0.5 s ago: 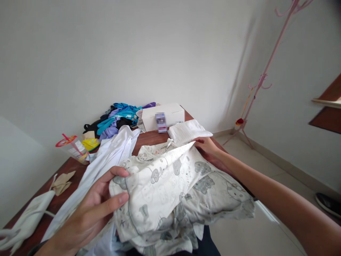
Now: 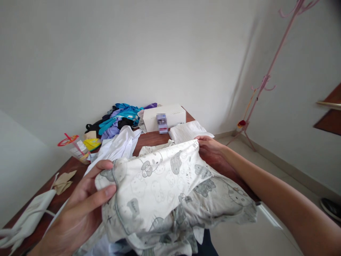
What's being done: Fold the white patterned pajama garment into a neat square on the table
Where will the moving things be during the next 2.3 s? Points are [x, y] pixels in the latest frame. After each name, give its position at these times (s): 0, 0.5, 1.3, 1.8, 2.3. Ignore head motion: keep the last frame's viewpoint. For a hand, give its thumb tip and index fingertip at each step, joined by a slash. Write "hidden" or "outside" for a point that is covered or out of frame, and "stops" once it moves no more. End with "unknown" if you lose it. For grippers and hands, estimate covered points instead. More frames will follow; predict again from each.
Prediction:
white patterned pajama garment: [170, 196] [166, 194] [164, 193] [160, 195] [163, 195]
left hand: [113, 186]/[107, 164] [111, 187]/[108, 178] [128, 186]/[126, 172] [123, 170]/[123, 151] [121, 178]/[121, 161]
right hand: [197, 143]/[195, 142] [193, 140]/[192, 142] [185, 168]/[180, 164] [153, 245]/[141, 204] [172, 187]/[167, 178]

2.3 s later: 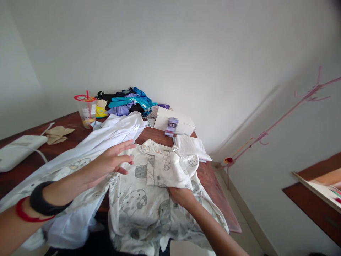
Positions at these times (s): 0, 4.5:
left hand: [137, 157]/[136, 142] [133, 170]/[134, 169]
right hand: [164, 187]/[160, 176] [188, 192]/[187, 180]

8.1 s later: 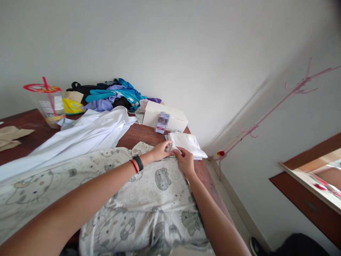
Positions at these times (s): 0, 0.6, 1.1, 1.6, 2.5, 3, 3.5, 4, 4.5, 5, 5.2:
white patterned pajama garment: [148, 203] [147, 203] [148, 203] [149, 203] [147, 198] [143, 194] [141, 197] [148, 199] [147, 199] [147, 201] [147, 202]
left hand: [175, 154]/[174, 144] [167, 148]/[166, 142] [141, 152]/[140, 146] [143, 140]/[137, 141] [156, 157]/[158, 147] [157, 155]/[157, 147] [115, 191]/[122, 172] [117, 191]/[121, 175] [118, 191]/[121, 175] [112, 189]/[120, 176] [108, 188]/[118, 177]
right hand: [175, 150]/[174, 148] [175, 150]/[174, 150] [176, 149]/[175, 149] [178, 146]/[177, 147] [158, 156]/[160, 147] [159, 155]/[162, 145] [162, 164]/[157, 165] [165, 164]/[165, 173] [160, 172]/[161, 176] [163, 199]/[172, 198] [168, 212]/[177, 210]

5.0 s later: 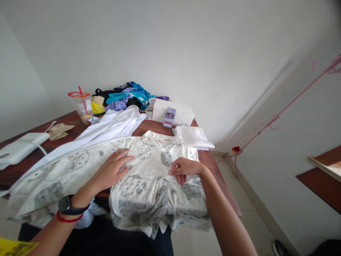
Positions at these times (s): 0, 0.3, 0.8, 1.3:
right hand: [168, 174]/[176, 176] [171, 183]/[179, 185] [170, 173]/[182, 178] [188, 180]/[200, 189]

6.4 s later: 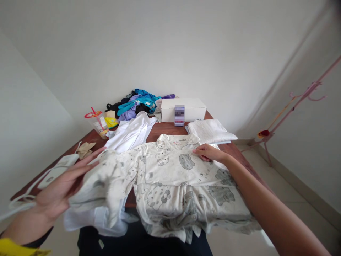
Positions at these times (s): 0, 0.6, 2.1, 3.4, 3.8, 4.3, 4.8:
white patterned pajama garment: [176, 182] [180, 182] [181, 183] [182, 180] [184, 180] [184, 181] [183, 183]
right hand: [192, 151]/[204, 158] [193, 155]/[191, 155] [192, 144]/[194, 148] [198, 144]/[199, 147] [205, 138]/[207, 141] unknown

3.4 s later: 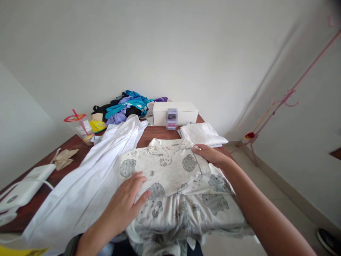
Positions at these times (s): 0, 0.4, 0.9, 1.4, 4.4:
white patterned pajama garment: [175, 191] [177, 190] [177, 190] [176, 194] [160, 178]
left hand: [147, 192]/[147, 182] [137, 174]/[133, 162] [137, 178]/[132, 159] [125, 197]/[129, 195] [118, 162]/[120, 152]
right hand: [191, 150]/[192, 153] [198, 144]/[200, 147] unknown

